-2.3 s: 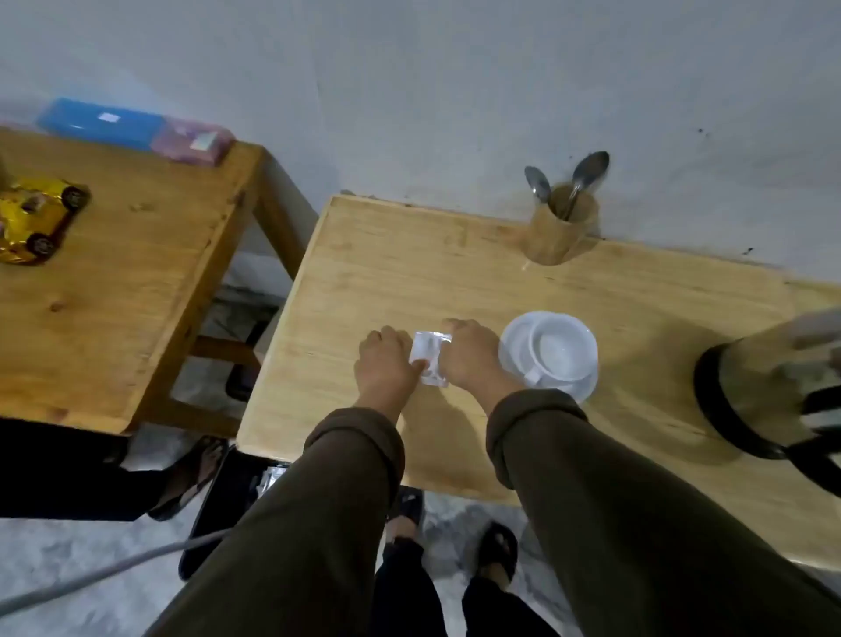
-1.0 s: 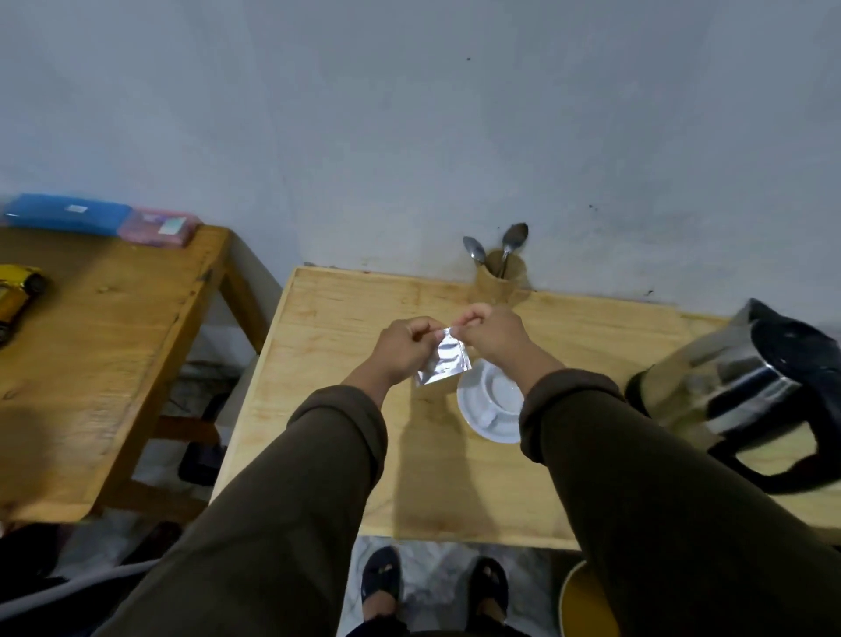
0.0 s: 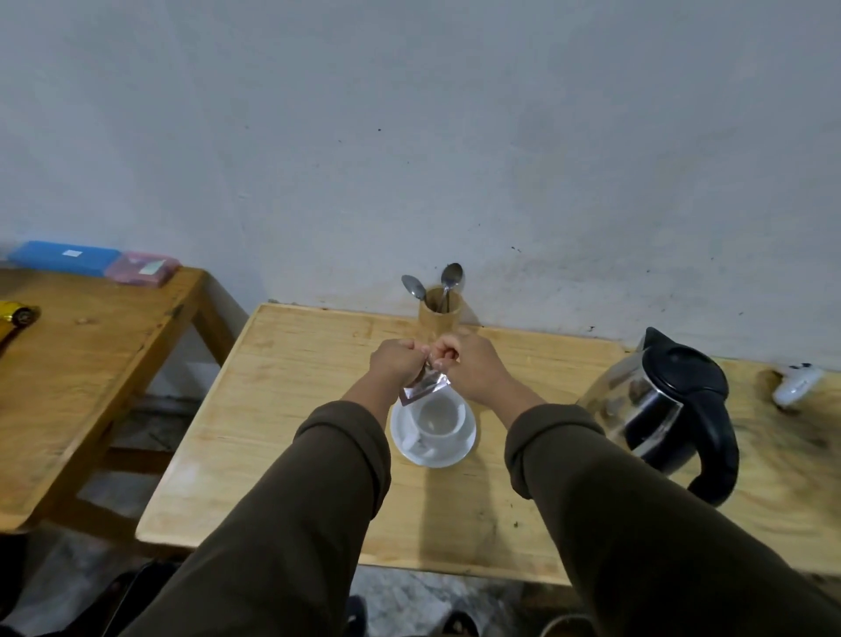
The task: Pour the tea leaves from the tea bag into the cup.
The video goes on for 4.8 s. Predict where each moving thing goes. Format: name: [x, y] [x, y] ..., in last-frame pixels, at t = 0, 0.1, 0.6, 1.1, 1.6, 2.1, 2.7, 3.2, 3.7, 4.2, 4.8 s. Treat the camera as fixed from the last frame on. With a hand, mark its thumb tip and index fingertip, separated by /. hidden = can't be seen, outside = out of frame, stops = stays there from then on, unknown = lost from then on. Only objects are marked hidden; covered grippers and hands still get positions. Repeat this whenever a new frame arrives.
silver foil tea sachet: [424, 382] [419, 377] [422, 384] [428, 406] [434, 408] [440, 394] [439, 393] [436, 401] [439, 401] [439, 397] [361, 424]
left hand: [422, 354]/[432, 362] [418, 345]/[431, 356] [412, 355]/[421, 359] [410, 386]/[409, 394] [423, 384]/[423, 391] [417, 381]/[425, 386] [424, 386]/[423, 389] [424, 395]/[422, 395] [418, 400]/[423, 398] [404, 395]/[421, 392] [339, 426]/[348, 423]
right hand: [442, 360]/[435, 364] [446, 364]/[440, 367] [455, 390]/[455, 392] [454, 407]/[447, 411] [452, 410]/[447, 410] [457, 395]/[460, 401] [459, 394]/[451, 392] [453, 402]/[450, 405] [460, 400]/[450, 375] [442, 412]/[454, 403] [366, 436]/[361, 438]

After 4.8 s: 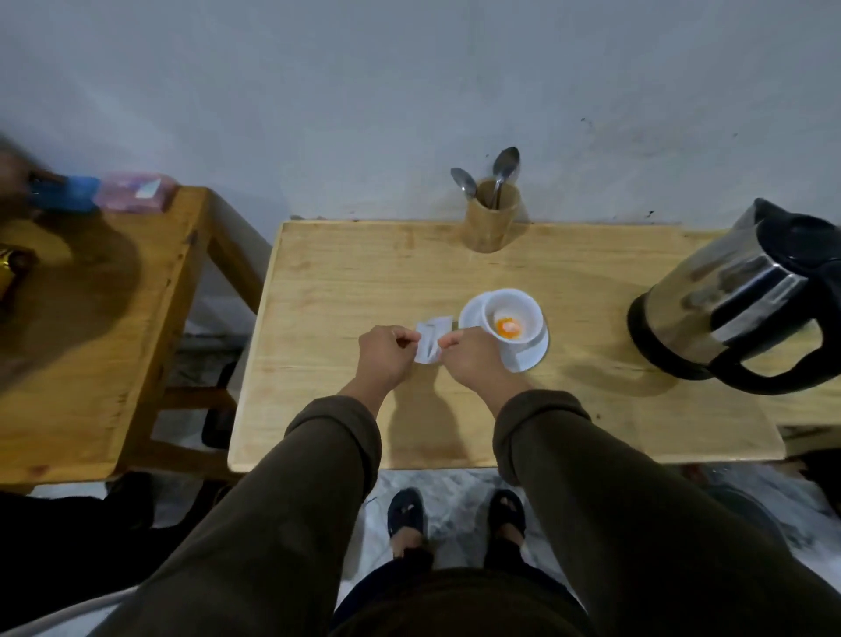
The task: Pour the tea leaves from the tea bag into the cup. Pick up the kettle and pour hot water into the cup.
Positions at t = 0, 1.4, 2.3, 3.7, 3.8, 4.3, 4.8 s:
silver foil tea sachet: [432, 339] [417, 355] stops
steel electric kettle with black handle: [742, 296] [753, 292] [695, 281] [614, 276] stops
left hand: [411, 344]/[417, 339] [524, 380]/[506, 360] [529, 376]/[513, 370] [524, 368]/[481, 335] [526, 368]/[481, 335] stops
right hand: [445, 350]/[437, 353] [740, 318]/[729, 294] [804, 281]/[818, 273] [625, 227]/[617, 195] [618, 229]/[612, 198] [623, 230]/[610, 194] [629, 222]/[609, 193]

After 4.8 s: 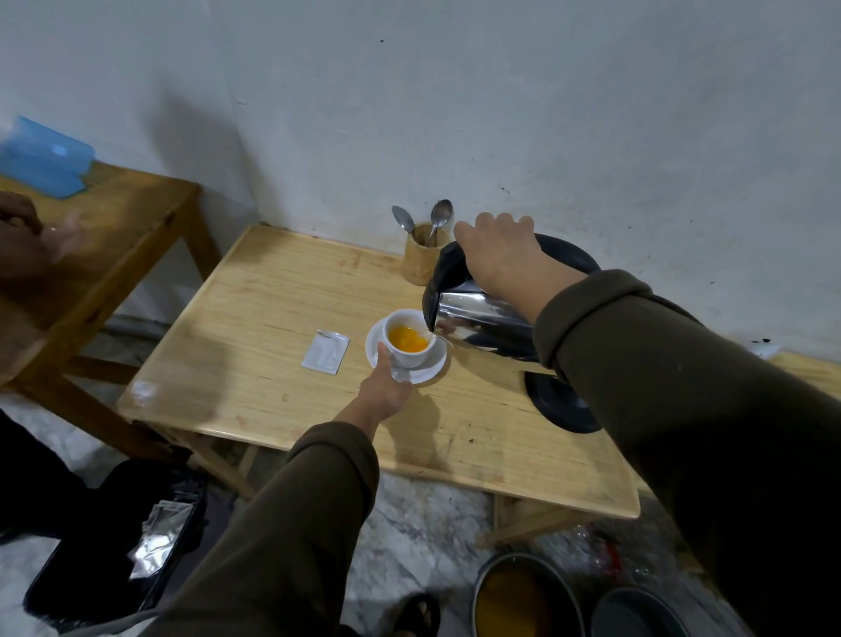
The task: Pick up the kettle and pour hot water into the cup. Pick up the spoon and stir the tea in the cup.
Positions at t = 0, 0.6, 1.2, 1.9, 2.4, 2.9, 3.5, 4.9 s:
steel electric kettle with black handle: [495, 310] [493, 307] [494, 309] [542, 330] [626, 341] [636, 355] [630, 358] [569, 318]
left hand: [410, 378]/[380, 340] [411, 377]/[380, 340] [413, 377]/[379, 338] [431, 374]/[389, 352] [427, 393]/[418, 392] [432, 392]/[424, 399] [428, 397]/[416, 387] [378, 377]/[372, 355]
right hand: [481, 250]/[472, 227] [472, 252]/[466, 228] [477, 249]/[468, 226] [573, 285]/[584, 266] [649, 344]/[667, 341] [638, 377]/[658, 376] [621, 401]/[649, 409] unknown

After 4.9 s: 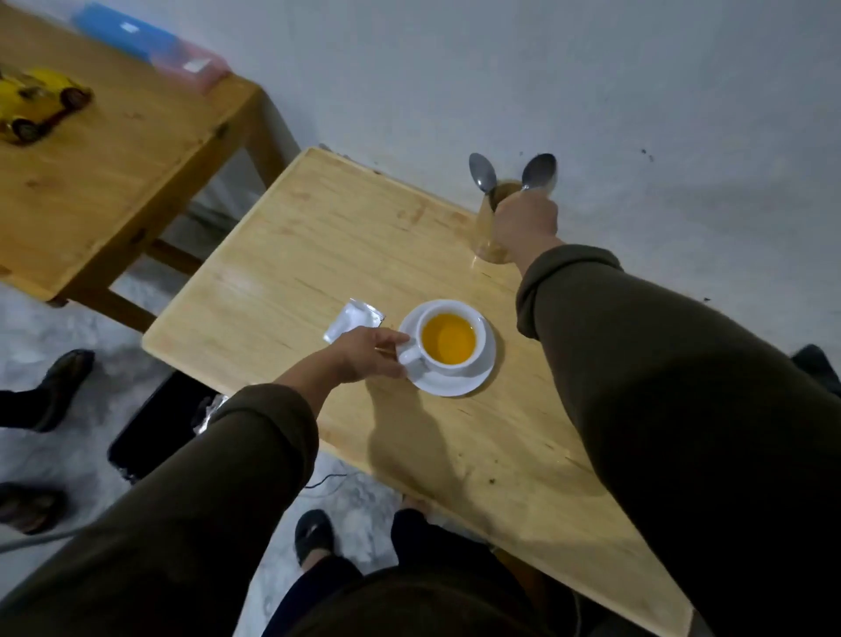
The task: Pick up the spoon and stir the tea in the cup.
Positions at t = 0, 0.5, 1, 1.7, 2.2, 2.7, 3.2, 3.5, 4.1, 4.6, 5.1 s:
metal spoon: [488, 188] [488, 188] [501, 151] [484, 307] [477, 322] [471, 334] [459, 337] [456, 344] [451, 338] [450, 330] [456, 328]
left hand: [400, 378]/[404, 344] [401, 374]/[406, 343] [417, 369]/[411, 343] [423, 353]/[408, 361] stops

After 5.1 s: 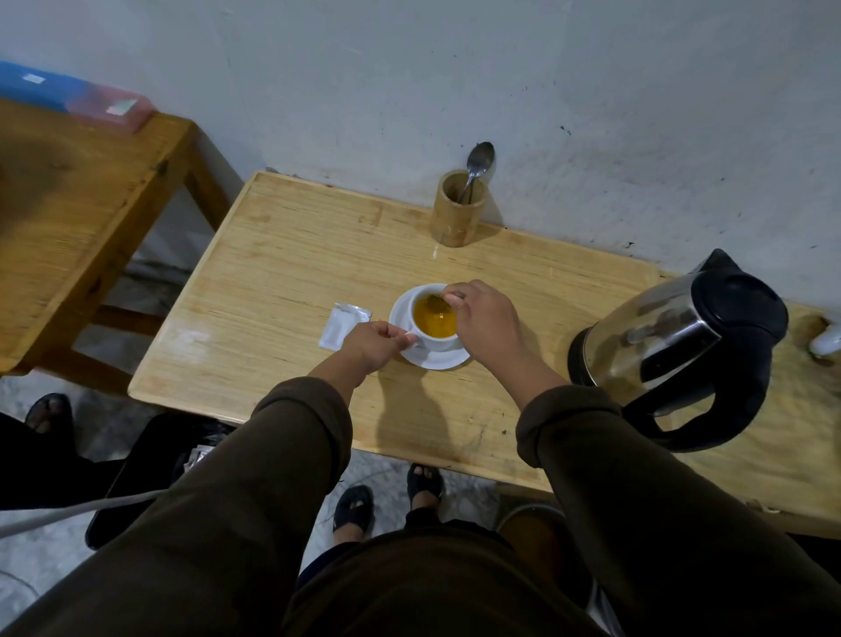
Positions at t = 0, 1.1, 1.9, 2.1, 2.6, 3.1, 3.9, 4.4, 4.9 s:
metal spoon: [447, 302] [454, 300] [448, 297] [439, 303] [446, 299] [453, 300] [446, 301] [452, 331] [459, 373]
right hand: [454, 293]/[444, 293] [459, 284]/[455, 284] [457, 287]/[449, 285] [445, 289]/[441, 297] [452, 288]/[444, 288] [458, 284]/[452, 289] [452, 294]/[439, 292] [446, 336]/[441, 328] [471, 395]/[459, 388]

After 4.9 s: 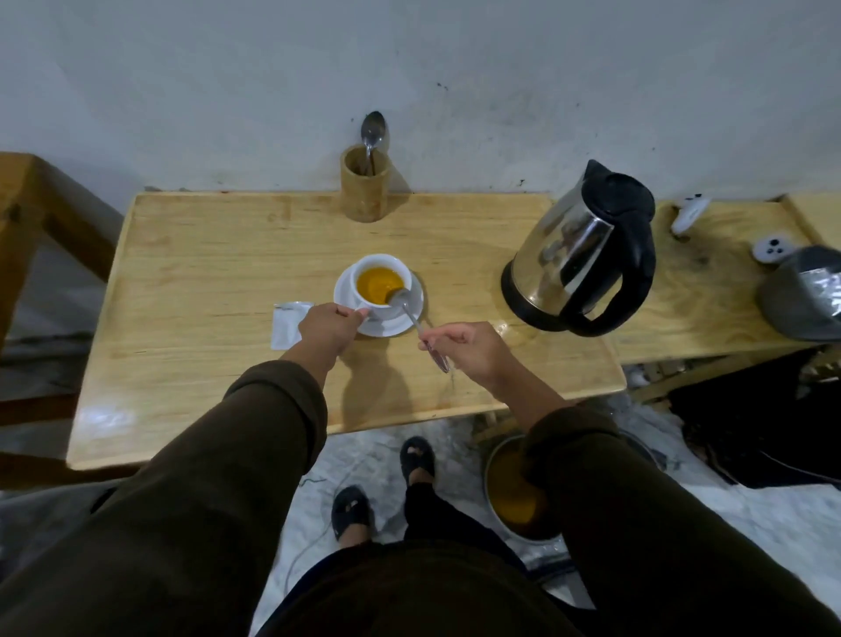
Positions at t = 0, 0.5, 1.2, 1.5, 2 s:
metal spoon: [418, 327] [421, 326] [437, 303] [464, 304] [457, 317]
right hand: [436, 340]/[423, 340] [427, 359]/[426, 343] [449, 335]/[451, 331] [465, 332]/[473, 328] [464, 341]/[458, 336]

